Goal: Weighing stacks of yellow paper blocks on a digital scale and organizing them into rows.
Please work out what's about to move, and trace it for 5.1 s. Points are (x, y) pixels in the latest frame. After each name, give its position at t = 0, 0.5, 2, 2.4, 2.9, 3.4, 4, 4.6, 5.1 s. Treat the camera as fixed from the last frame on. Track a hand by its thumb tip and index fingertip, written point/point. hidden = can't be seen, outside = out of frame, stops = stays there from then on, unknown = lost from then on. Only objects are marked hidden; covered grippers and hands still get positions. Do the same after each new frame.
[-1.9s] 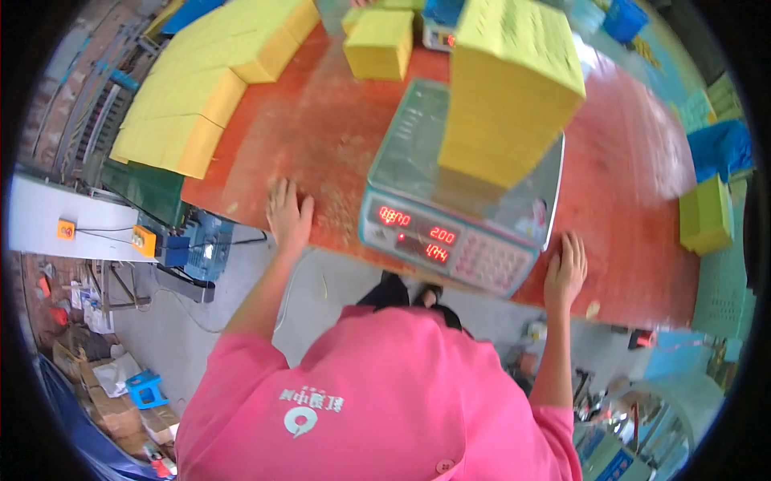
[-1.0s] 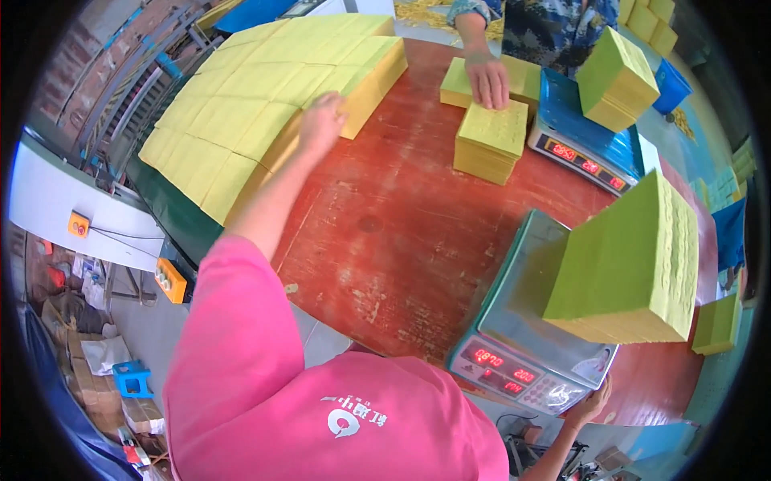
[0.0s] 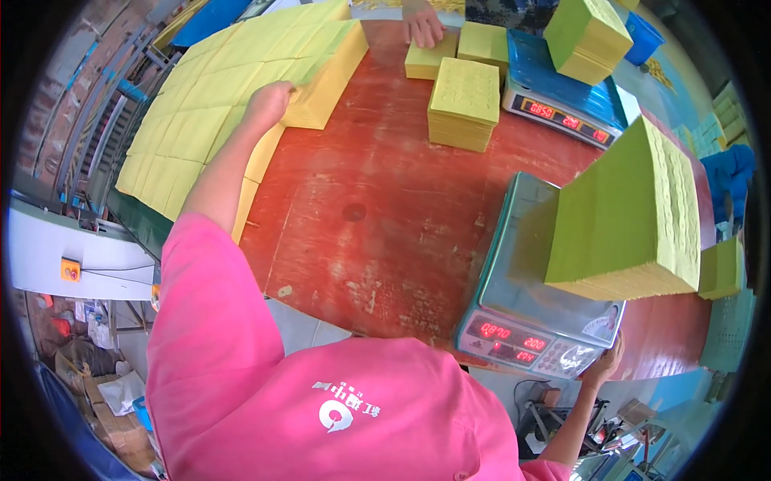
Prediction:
thin yellow paper bundle: (304, 72) (311, 219) (704, 158) (678, 166) (698, 165) (726, 237) (727, 126) (667, 174) (664, 182)
left hand: (291, 95)/(292, 92) (248, 217)/(249, 216) (711, 121)/(688, 126) (667, 131)/(646, 138) (703, 143)/(687, 137) unknown
right hand: (605, 341)/(615, 329) (612, 354)/(614, 343) (725, 185)/(715, 159) (702, 187)/(693, 166) (718, 211)/(718, 178) unknown

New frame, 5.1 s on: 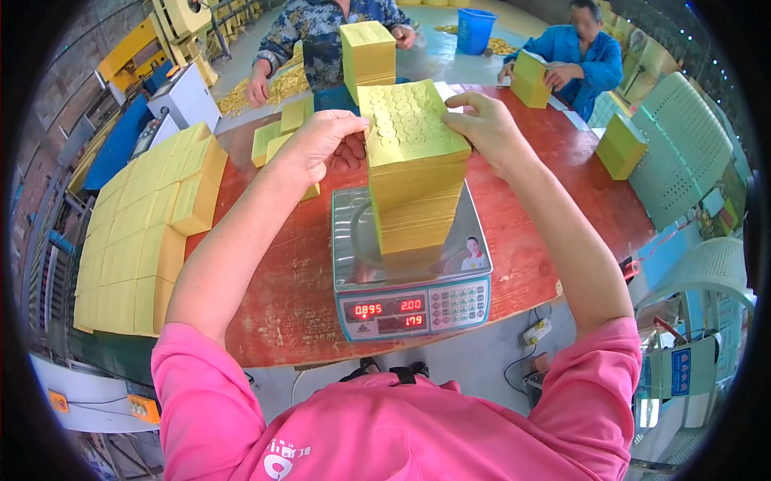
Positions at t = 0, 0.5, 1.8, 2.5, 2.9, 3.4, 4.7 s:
tall yellow paper stack: (416, 186) (416, 186) (416, 186) (397, 167) (445, 180) (511, 184) (637, 140)
left hand: (367, 121)/(365, 136) (365, 126)/(364, 142) (276, 339)/(259, 324) (387, 108)/(389, 131) (430, 131)/(443, 154) (508, 137)/(505, 157) (638, 157)/(626, 137)
right hand: (443, 119)/(446, 112) (448, 124)/(448, 103) (529, 246)/(528, 231) (427, 145)/(411, 155) (483, 182)/(466, 189) (519, 220)/(496, 229) (617, 209)/(615, 205)

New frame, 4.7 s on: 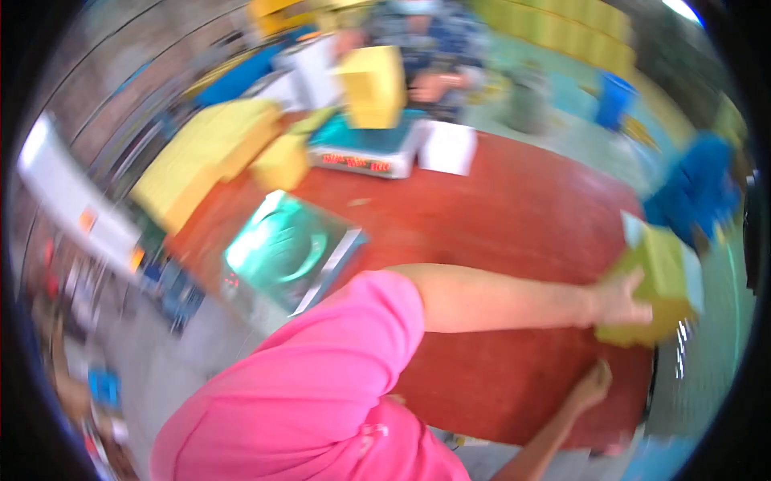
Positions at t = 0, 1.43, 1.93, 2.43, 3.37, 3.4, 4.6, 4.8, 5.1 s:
tall yellow paper stack: (648, 289) (621, 279) stops
yellow paper block: hidden (228, 170) (207, 213) (193, 275) (253, 243) stops
yellow paper block: hidden (230, 145) (230, 145) (230, 145) (230, 145) (230, 145) (183, 237) (177, 249) (182, 268)
left hand: (642, 317)/(647, 272) (223, 162)/(220, 151) (206, 222)/(208, 196) (187, 291)/(185, 254) (232, 236)/(245, 257) (223, 241)/(233, 264) (179, 265)/(189, 255) (162, 277)/(168, 257) (157, 274)/(172, 274)
right hand: (599, 367)/(601, 361) (209, 280)/(206, 273) (203, 279)/(201, 273) (194, 309)/(199, 302) (240, 257)/(249, 233) (237, 258)/(246, 233) (192, 228)/(201, 210) (192, 238)/(203, 233) (182, 262)/(195, 262)

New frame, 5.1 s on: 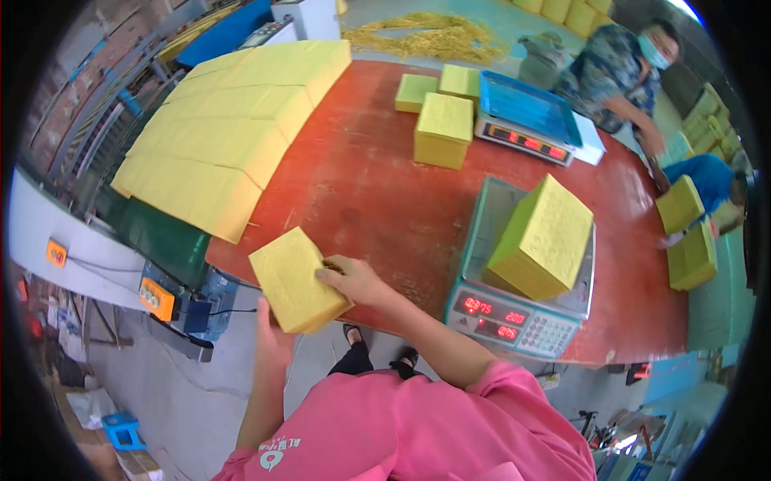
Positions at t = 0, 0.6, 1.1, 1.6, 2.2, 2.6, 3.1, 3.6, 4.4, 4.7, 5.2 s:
yellow paper block: (542, 238) (542, 238) (542, 238) (542, 238) (528, 266) (546, 236) (545, 227) stops
yellow paper block: (300, 280) (304, 312) (590, 213) (586, 216) (576, 214) (571, 201) (585, 183) stops
short yellow paper block: (416, 93) (416, 93) (416, 93) (416, 93) (416, 93) (416, 93) (416, 93) (416, 93) (416, 93) (418, 99) (387, 119)
left hand: (259, 302)/(276, 292) (271, 318)/(292, 306) (578, 167)/(572, 142) (579, 170)/(560, 173) (531, 193)/(538, 194) (525, 163)/(534, 169) (319, 265)/(307, 241) (321, 264)/(312, 240) (389, 114)/(390, 108) (424, 79)/(420, 77) (402, 106)/(407, 101)
right hand: (320, 275)/(327, 266) (363, 327)/(370, 306) (607, 216)/(588, 206) (592, 232)/(577, 225) (585, 232)/(570, 224) (586, 198)/(572, 195) (588, 329)/(597, 317) (589, 328)/(598, 318) (595, 362)/(601, 359) (594, 380)/(599, 377) (589, 385)/(592, 382)

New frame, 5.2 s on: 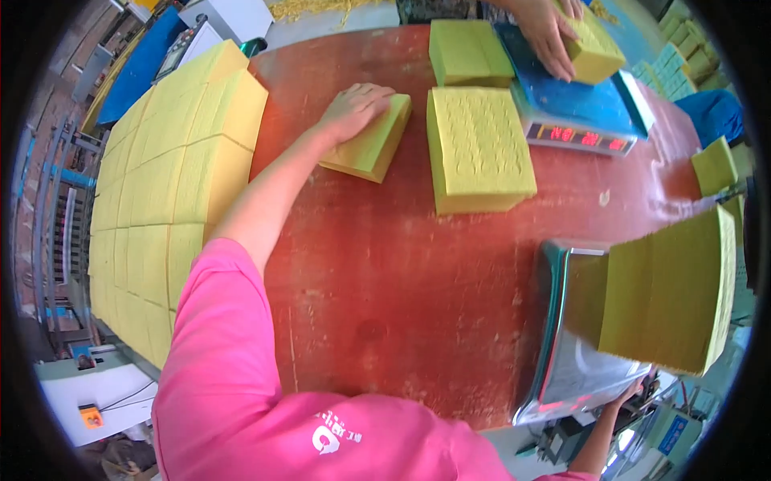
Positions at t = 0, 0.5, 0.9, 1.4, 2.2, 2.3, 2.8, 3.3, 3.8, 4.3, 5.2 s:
short yellow paper block: (367, 137) (391, 241) (390, 239) (366, 243) (371, 130) stops
thick yellow paper block: (479, 148) (479, 148) (479, 148) (479, 148) (470, 155) (472, 158) (467, 233) (463, 241) stops
medium yellow paper block: (470, 54) (470, 54) (470, 54) (470, 54) (470, 54) (470, 54) (470, 54) (461, 69) (447, 92) (467, 104) (467, 104)
left hand: (384, 105)/(388, 92) (387, 213)/(355, 185) (388, 214)/(362, 192) (380, 280)/(397, 245) (460, 93)/(447, 100) (464, 97)/(452, 103) (472, 169)/(456, 159) (467, 27)/(448, 18) (455, 58)/(454, 46) (466, 77)/(466, 50) (437, 89)/(444, 75)
right hand: (637, 376)/(639, 368) (649, 358)/(655, 346) (649, 345)/(654, 332) (636, 350)/(646, 340) (629, 369)/(635, 359) (631, 372)/(638, 362) (633, 362)/(643, 350) (628, 372)/(637, 362) (622, 394)/(627, 386) (625, 376)/(627, 368) (633, 363)/(641, 352)

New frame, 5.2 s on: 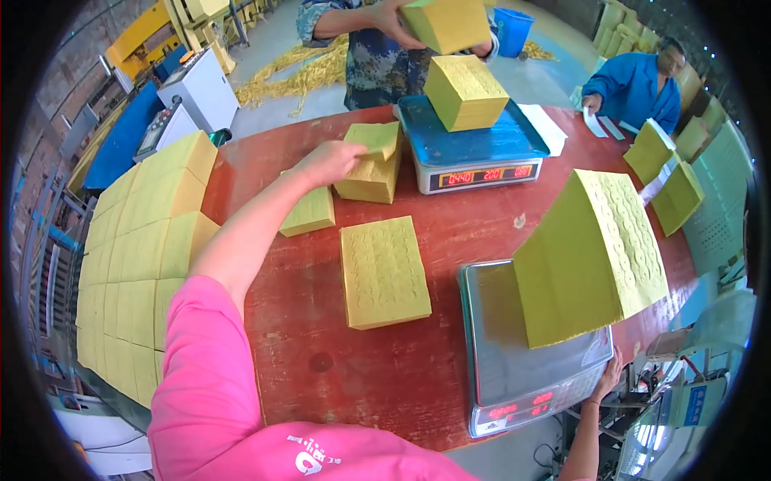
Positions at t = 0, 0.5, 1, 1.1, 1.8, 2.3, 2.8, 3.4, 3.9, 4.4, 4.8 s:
thin yellow paper bundle: (372, 139) (287, 160) (419, 443) (421, 461) (613, 319) (602, 186) (590, 189) (596, 199) (603, 201) (609, 188) (591, 194)
left hand: (358, 164)/(363, 151) (236, 157)/(251, 155) outside/(384, 467) outside (584, 387)/(571, 363) (585, 198)/(576, 203) (562, 199)/(556, 202) (576, 217)/(569, 219) (544, 200)/(550, 219) (517, 215)/(529, 225) (555, 119)/(561, 131)
right hand: (608, 360)/(613, 347) (604, 352)/(610, 340) outside outside (656, 363)/(636, 321) (637, 194)/(628, 207) (637, 203)/(623, 209) (636, 207)/(623, 199) (651, 203)/(637, 202) (655, 184)/(633, 171) (652, 208)/(636, 188)

